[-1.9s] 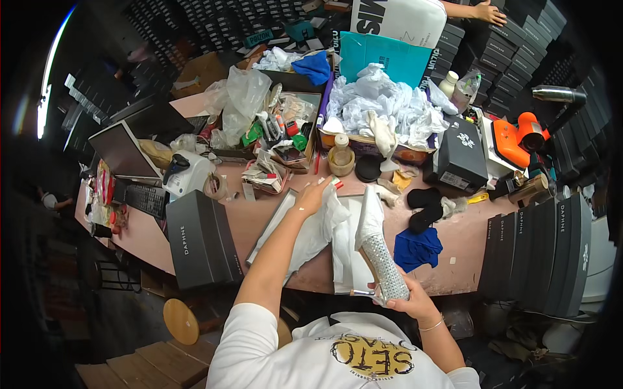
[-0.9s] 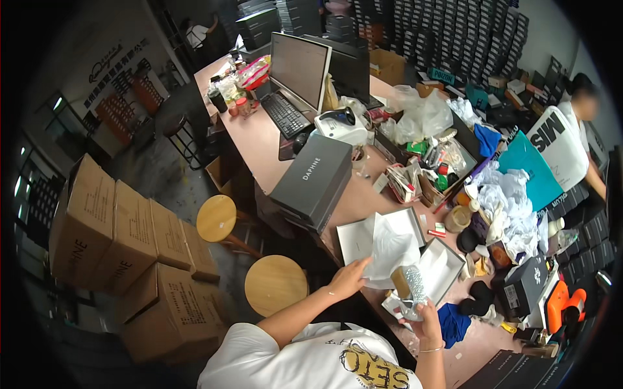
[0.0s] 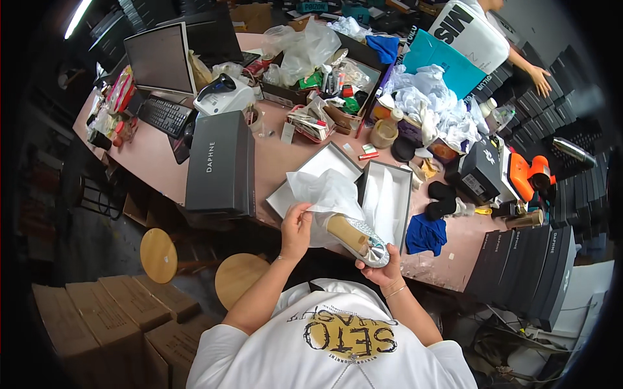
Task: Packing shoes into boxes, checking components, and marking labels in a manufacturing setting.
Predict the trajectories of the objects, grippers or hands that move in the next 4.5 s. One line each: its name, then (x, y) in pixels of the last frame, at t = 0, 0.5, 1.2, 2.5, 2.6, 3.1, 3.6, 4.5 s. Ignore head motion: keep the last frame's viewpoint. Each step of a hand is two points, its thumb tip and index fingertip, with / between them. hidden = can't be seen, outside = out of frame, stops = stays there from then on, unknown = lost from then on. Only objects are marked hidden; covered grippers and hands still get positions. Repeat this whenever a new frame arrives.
white shoe dust bag: (327, 199) (362, 211) (317, 220) (374, 213) (380, 210) (379, 211) (411, 208) (380, 202)
left hand: (308, 212)/(308, 207) (386, 268)/(399, 261) (308, 226)/(296, 207) (360, 199)/(361, 184) (332, 207)/(327, 191) (367, 231)/(368, 227) (387, 199)/(396, 196) (318, 215)/(313, 206)
right hand: (392, 244)/(361, 239) (370, 230)/(354, 217) (329, 248)/(322, 229) (377, 222)/(381, 205) (379, 218)/(388, 201) (384, 213)/(383, 186) (404, 180)/(399, 167) (377, 234)/(374, 216)

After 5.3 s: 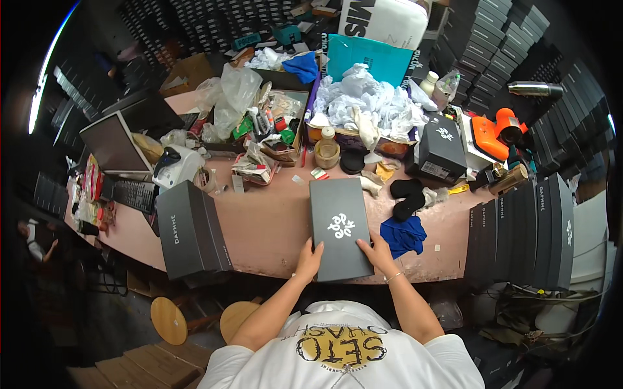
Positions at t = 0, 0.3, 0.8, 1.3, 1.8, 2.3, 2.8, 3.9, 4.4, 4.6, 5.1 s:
grey shoebox base with white lining: (342, 238) (332, 238) (586, 238) hidden hidden hidden hidden hidden hidden hidden hidden
grey shoebox lid with white floral logo: (341, 229) (333, 229) (607, 241) hidden hidden hidden hidden hidden hidden hidden hidden
grey DAPHNE shoebox lid: (178, 230) (178, 230) (178, 230) (177, 231) (257, 240) (343, 237) (345, 242) (338, 223) (315, 234) (320, 236) (329, 233)
grey DAPHNE shoebox base: (199, 229) (199, 229) (199, 229) (201, 232) (263, 248) (345, 244) (347, 250) (352, 239) (334, 238) (339, 240) (348, 246)
blue cleaning cloth: (403, 235) (403, 235) (403, 235) (403, 235) (403, 235) (399, 238) (331, 217) (412, 236) (400, 239) (393, 238) (386, 230)
left hand: (324, 243)/(318, 238) (321, 246)/(322, 244) (447, 283)/(457, 255) (178, 246)/(158, 244) (254, 279)/(248, 266) (318, 264)/(312, 257) (305, 256)/(316, 255) (312, 237)/(340, 246) (301, 246)/(336, 247) (303, 246)/(339, 247) (310, 250)/(340, 254)
right hand: (359, 239)/(365, 229) (357, 255)/(367, 241) unknown

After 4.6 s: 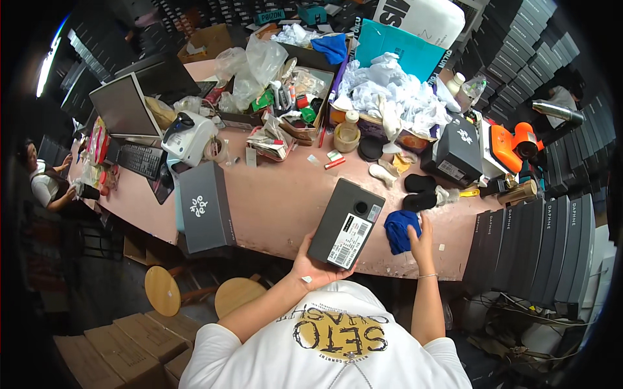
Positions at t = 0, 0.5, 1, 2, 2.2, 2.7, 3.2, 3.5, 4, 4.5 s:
grey DAPHNE shoebox lid: (331, 220) (342, 218) (356, 206) (277, 210) stops
grey DAPHNE shoebox base: (349, 227) (358, 233) (358, 222) (358, 214) stops
black strappy sandal: hidden hidden hidden hidden hidden (341, 272) (381, 233) (363, 230) (285, 217) (281, 217)
white shoe dust bag: hidden hidden hidden (371, 218) (355, 214) (307, 266) (222, 190) (282, 198) (289, 196) (289, 196)
left hand: (312, 228)/(349, 234) (320, 233)/(349, 240) (330, 226)/(332, 228) (353, 236)/(356, 236) (338, 231)/(349, 232) (288, 280)/(294, 266) (217, 203)/(212, 194) (280, 224)/(273, 205) (285, 221)/(281, 209) (321, 210)/(313, 206)
right hand: (409, 227)/(422, 212) (412, 217)/(400, 203) (398, 222)/(392, 230) (393, 231)/(388, 212) (362, 252)/(358, 239) (338, 279)/(328, 269) (393, 250)/(392, 251) (374, 253)/(371, 247) (344, 246)/(352, 229) (363, 252)/(360, 238)

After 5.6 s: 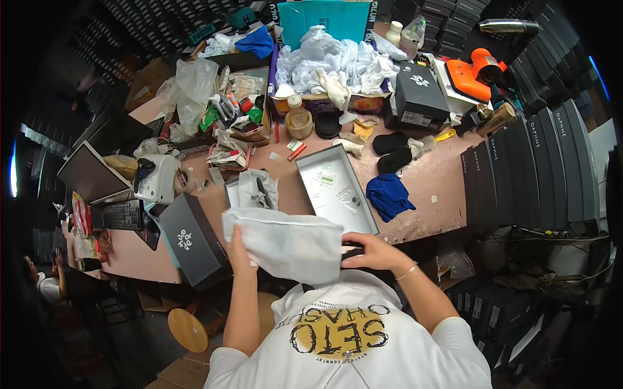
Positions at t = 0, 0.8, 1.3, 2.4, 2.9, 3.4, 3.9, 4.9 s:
grey DAPHNE shoebox base: (336, 193) (329, 176) (327, 170) (332, 200) stops
black strappy sandal: (346, 252) (413, 223) (430, 213) (428, 203) stops
white shoe dust bag: (286, 246) (312, 165) (306, 156) (305, 228) (260, 271) (270, 268) (311, 261) (305, 254)
small paper tags and packets: (335, 188) hidden hidden (324, 173) (314, 180) (313, 180) (301, 232) (287, 226)
left hand: (235, 224)/(243, 220) (333, 185)/(315, 193) (326, 171)/(313, 180) (289, 222)/(287, 223) (267, 268)/(263, 268) (281, 262)/(274, 255) (310, 234)/(318, 234) (290, 226)/(300, 225)
right hand: (344, 265)/(337, 246) (424, 249)/(427, 234) (433, 234)/(437, 225) (324, 192)/(332, 173) (314, 191)/(319, 171) (313, 188)/(317, 176) (311, 243)/(305, 225) (324, 237)/(324, 211)

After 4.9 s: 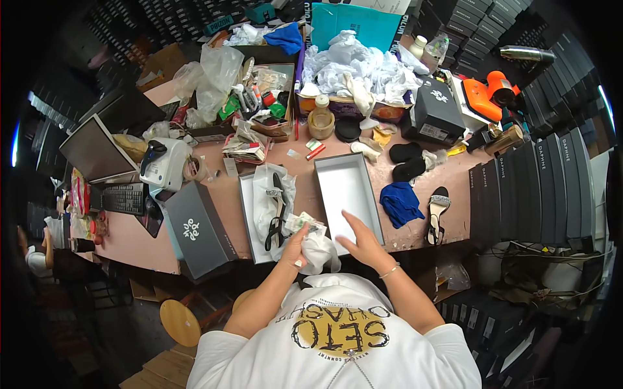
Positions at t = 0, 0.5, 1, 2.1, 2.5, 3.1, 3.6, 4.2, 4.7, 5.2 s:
grey DAPHNE shoebox base: (349, 201) (363, 189) (346, 194) (334, 193) stops
black strappy sandal: (436, 214) (436, 214) (436, 214) (436, 214) (436, 214) (441, 209) (402, 209) (346, 210) (354, 211) (349, 207)
white shoe dust bag: (318, 253) (291, 240) (267, 213) (324, 242) (300, 222) (346, 196) (334, 183) stops
small paper tags and packets: (304, 224) (261, 209) (236, 178) (330, 212) (330, 212) hidden hidden hidden hidden hidden
black oval sponge pad: (409, 170) (409, 170) (409, 170) (409, 170) (409, 170) (409, 170) (409, 170) (409, 170) (399, 158) (351, 126)
left hand: (305, 224)/(315, 224) (255, 209)/(268, 205) (231, 179)/(245, 174) (323, 201)/(330, 203) (296, 258)/(295, 243) (339, 230)/(341, 211) (358, 227)/(356, 215) (357, 214)/(360, 211) (368, 214)/(367, 209) (370, 215)/(366, 209)
right hand: (341, 237)/(343, 212) (425, 239)/(411, 224) (341, 252)/(345, 247) (329, 246)/(331, 224) (311, 238)/(300, 243) (415, 210)/(432, 194) (421, 234)/(404, 216) (408, 190)/(408, 176) (407, 169)/(401, 150) (353, 137)/(351, 124)

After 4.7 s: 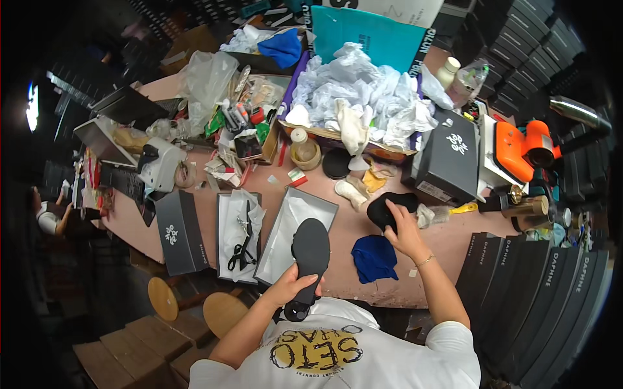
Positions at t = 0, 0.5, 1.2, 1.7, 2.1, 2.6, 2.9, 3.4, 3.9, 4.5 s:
black strappy sandal: (308, 265) (303, 259) (296, 277) (271, 281) (251, 263) (215, 247) (207, 249) (214, 253) stops
black oval sponge pad: (382, 213) (341, 159) (290, 231) (274, 243) (265, 303) (263, 294) (270, 292) (274, 284) (274, 288) (277, 289)
left hand: (316, 277)/(320, 268) (316, 279)/(317, 269) (304, 305)/(303, 298) (248, 280)/(286, 289) (232, 256)/(266, 262) (201, 242)/(235, 239) (192, 248)/(226, 240) (197, 251)/(231, 239) (208, 255)/(237, 244) (207, 257)/(240, 246)
right hand: (389, 227)/(388, 203) (343, 172)/(343, 157) (291, 237)/(295, 235) (276, 252)/(279, 245) (272, 298)/(263, 295) (274, 304)/(267, 295) (286, 302)/(270, 294) (273, 288)/(270, 266) (268, 289)/(268, 274) (272, 291)/(272, 278)

